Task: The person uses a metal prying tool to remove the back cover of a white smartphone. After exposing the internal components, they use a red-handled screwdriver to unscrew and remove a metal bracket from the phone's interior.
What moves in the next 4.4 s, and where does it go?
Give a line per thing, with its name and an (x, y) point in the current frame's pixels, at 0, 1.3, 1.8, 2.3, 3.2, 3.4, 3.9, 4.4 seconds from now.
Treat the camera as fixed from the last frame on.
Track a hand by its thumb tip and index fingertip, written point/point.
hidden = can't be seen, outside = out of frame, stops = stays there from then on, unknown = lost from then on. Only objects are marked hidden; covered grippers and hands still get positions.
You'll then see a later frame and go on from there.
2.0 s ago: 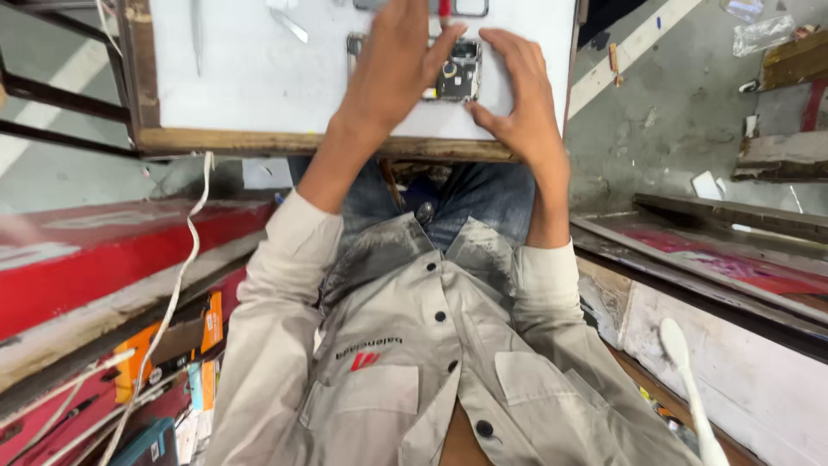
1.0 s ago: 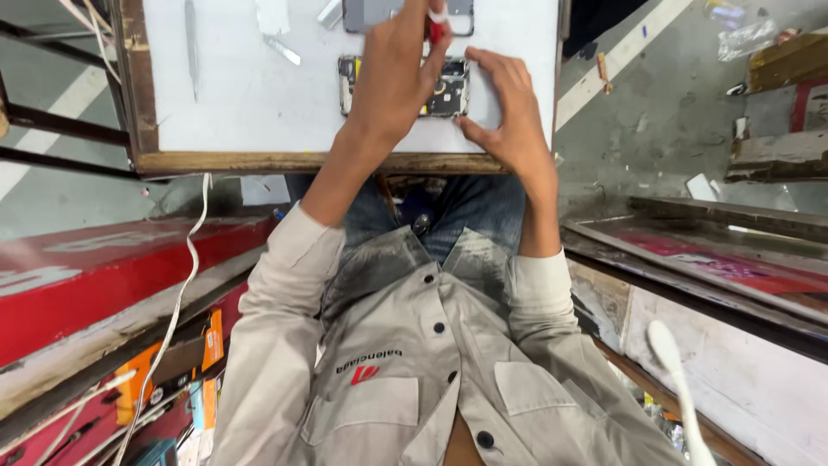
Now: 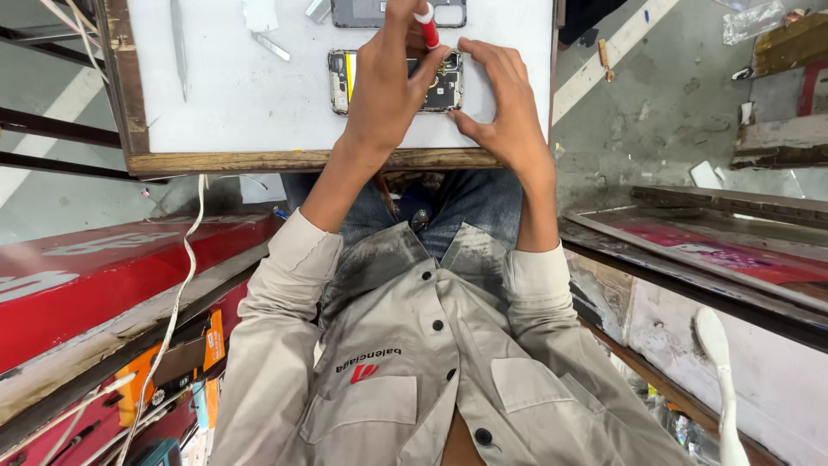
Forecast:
red-handled screwdriver: (430, 34) (431, 33) (443, 41) (456, 40) (441, 31) (449, 44) (461, 52) (454, 32)
left hand: (447, 48)/outside (448, 48)/outside (454, 53)/(442, 2) (474, 65)/(468, 9) (469, 42)/(444, 8) (464, 57)/(451, 22) (466, 59)/(467, 17) (469, 54)/(461, 9)

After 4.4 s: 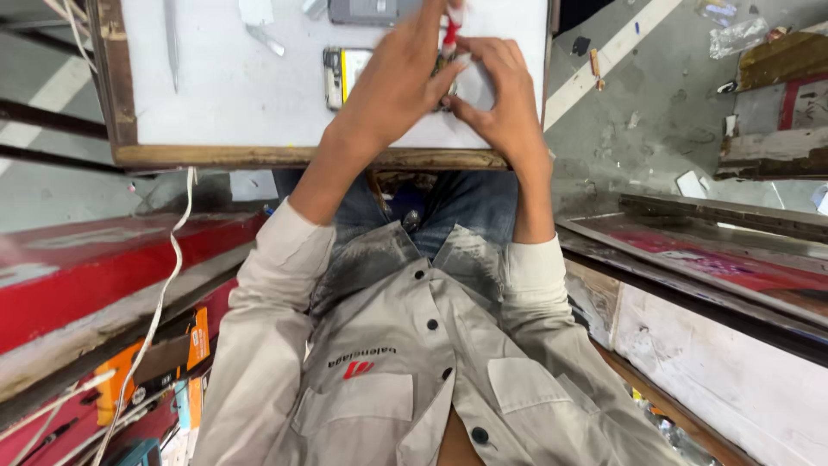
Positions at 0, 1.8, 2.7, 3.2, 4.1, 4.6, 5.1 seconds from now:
red-handled screwdriver: (450, 34) (399, 12) (448, 21) (458, 43) (481, 18) stops
left hand: (464, 56)/(457, 11) (414, 25)/outside (456, 33)/(445, 3) (473, 51)/(465, 15) (480, 39)/(487, 1) (480, 30)/(470, 14) unknown
right hand: (448, 102)/(460, 47) outside (450, 117)/(456, 83) (455, 114)/(460, 86) stops

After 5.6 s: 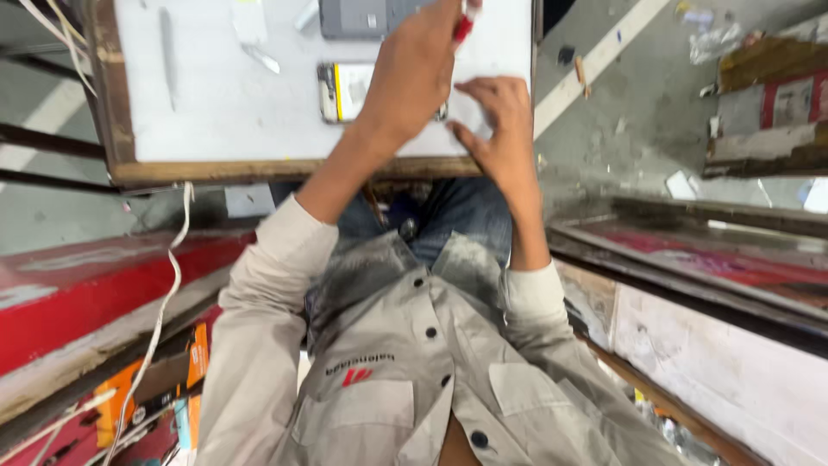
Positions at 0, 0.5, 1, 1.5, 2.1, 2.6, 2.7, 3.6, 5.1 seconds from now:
red-handled screwdriver: (462, 28) (467, 28) (446, 26) (446, 26) (425, 46) (427, 56) (429, 56) (430, 53) (442, 62)
left hand: (461, 43)/(463, 11) (469, 44)/(460, 21) (463, 36)/(441, 21) (455, 40)/(445, 12) (441, 58)/(423, 17) (442, 69)/(423, 24) (444, 72)/(428, 23) (452, 69)/(434, 33) (460, 78)/(449, 44)
right hand: (452, 127)/(460, 84) (452, 126)/(460, 86) (453, 121)/(459, 85) (465, 70)/(455, 45) (443, 79)/(445, 59) (440, 79)/(444, 58) (440, 80)/(444, 58) (461, 73)/(451, 59) (459, 90)/(459, 59)

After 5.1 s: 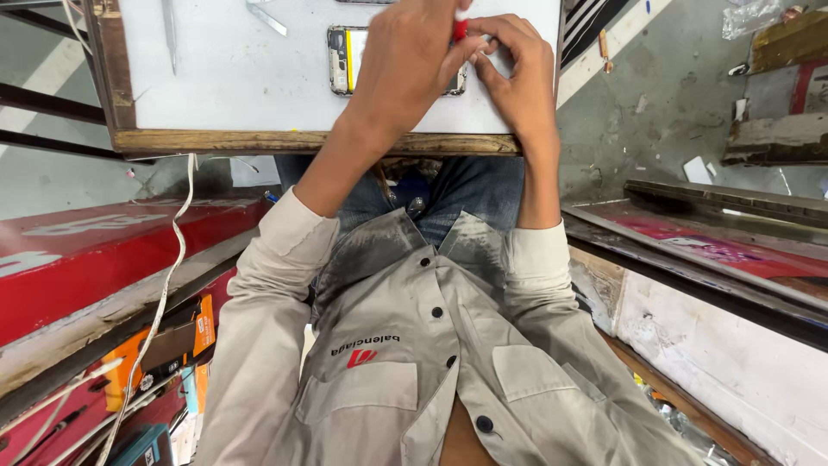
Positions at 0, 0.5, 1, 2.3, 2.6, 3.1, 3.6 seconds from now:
red-handled screwdriver: (459, 30) (468, 38) (465, 27) (398, 31) (436, 49) (451, 57) hidden
left hand: (478, 49)/(469, 11) (478, 50)/(470, 8) (469, 53)/outside (417, 43)/(376, 2) (447, 63)/(423, 20) (448, 77)/(452, 34) (469, 89)/(479, 57)

